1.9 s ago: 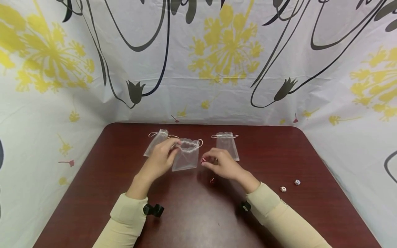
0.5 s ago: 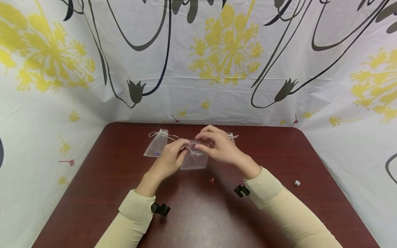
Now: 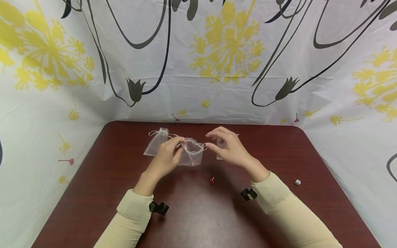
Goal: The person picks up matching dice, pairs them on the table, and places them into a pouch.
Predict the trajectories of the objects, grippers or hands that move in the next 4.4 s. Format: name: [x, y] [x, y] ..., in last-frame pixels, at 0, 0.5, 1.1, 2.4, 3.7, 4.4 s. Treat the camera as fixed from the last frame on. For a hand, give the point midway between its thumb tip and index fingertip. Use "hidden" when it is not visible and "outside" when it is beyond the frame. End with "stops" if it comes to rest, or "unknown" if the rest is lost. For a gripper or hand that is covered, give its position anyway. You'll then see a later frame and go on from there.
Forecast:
red die: [212, 180] [212, 180] [212, 180] [214, 166] [200, 152] [190, 162]
right hand: [209, 142] [221, 146] [217, 162] [215, 169] [202, 146] [208, 151]

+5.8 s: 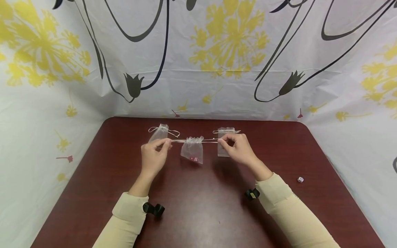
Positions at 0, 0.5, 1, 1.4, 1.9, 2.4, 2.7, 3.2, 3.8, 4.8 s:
sheer white drawstring pouch: [193, 150] [192, 146] [190, 141] [192, 142] [192, 147] stops
left hand: [175, 140] [175, 138] [178, 136] [179, 135] [182, 133] [199, 141] [206, 143] [220, 152] [230, 163] [229, 163]
right hand: [223, 143] [218, 136] [214, 127] [212, 125] [214, 131] [229, 141] [241, 145] [261, 153] [284, 166] [286, 186]

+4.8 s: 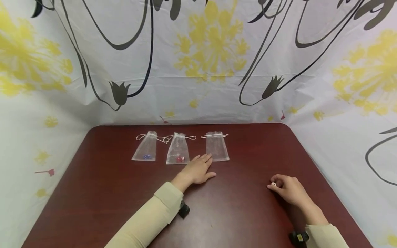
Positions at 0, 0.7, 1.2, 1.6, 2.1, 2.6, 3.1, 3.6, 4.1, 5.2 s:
white die: [274, 184] [267, 180] [255, 178] [238, 180] [213, 190] [202, 197] stops
right hand: [273, 185] [268, 182] [255, 180] [238, 182] [214, 193] [203, 201] [204, 198] [218, 181] [236, 176] [276, 171]

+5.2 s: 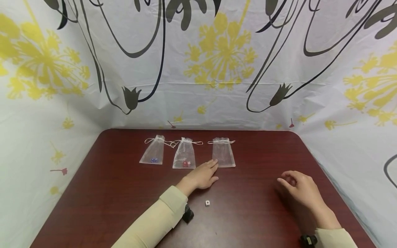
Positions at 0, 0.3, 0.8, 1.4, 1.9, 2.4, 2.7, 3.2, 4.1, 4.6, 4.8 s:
white die: hidden hidden [295, 187] [295, 186] [284, 181] [271, 180] [260, 181] [239, 187] [221, 200] stops
right hand: [284, 179] [289, 179] [293, 186] [296, 188] [287, 182] [273, 182] [262, 183] [241, 189] [223, 202] [230, 172] [231, 166]

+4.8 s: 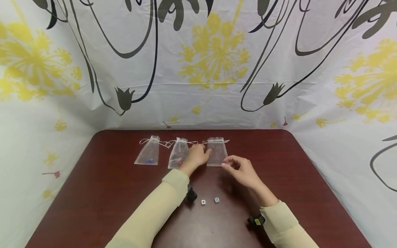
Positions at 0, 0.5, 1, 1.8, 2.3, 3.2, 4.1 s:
sheer white drawstring pouch: [217, 151] [216, 150] [215, 147] [211, 156] [203, 157] [191, 167] [183, 168]
left hand: [211, 150] [211, 155] [211, 151] [203, 162] [194, 158] [186, 161] [178, 164]
right hand: [226, 165] [228, 165] [233, 164] [227, 152] [221, 155] [206, 164] [204, 180]

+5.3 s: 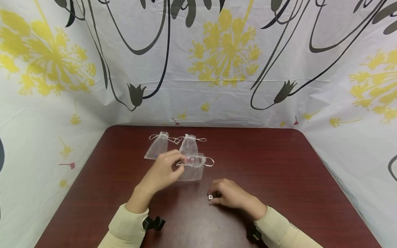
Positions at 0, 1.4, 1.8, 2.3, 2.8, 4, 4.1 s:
white die: [210, 197] [204, 162] [199, 180] [193, 179] stops
left hand: [187, 165] [195, 168] [195, 167] [190, 165] stops
right hand: [212, 201] [205, 162] [203, 163] [219, 167] [228, 176] [225, 195] [225, 191]

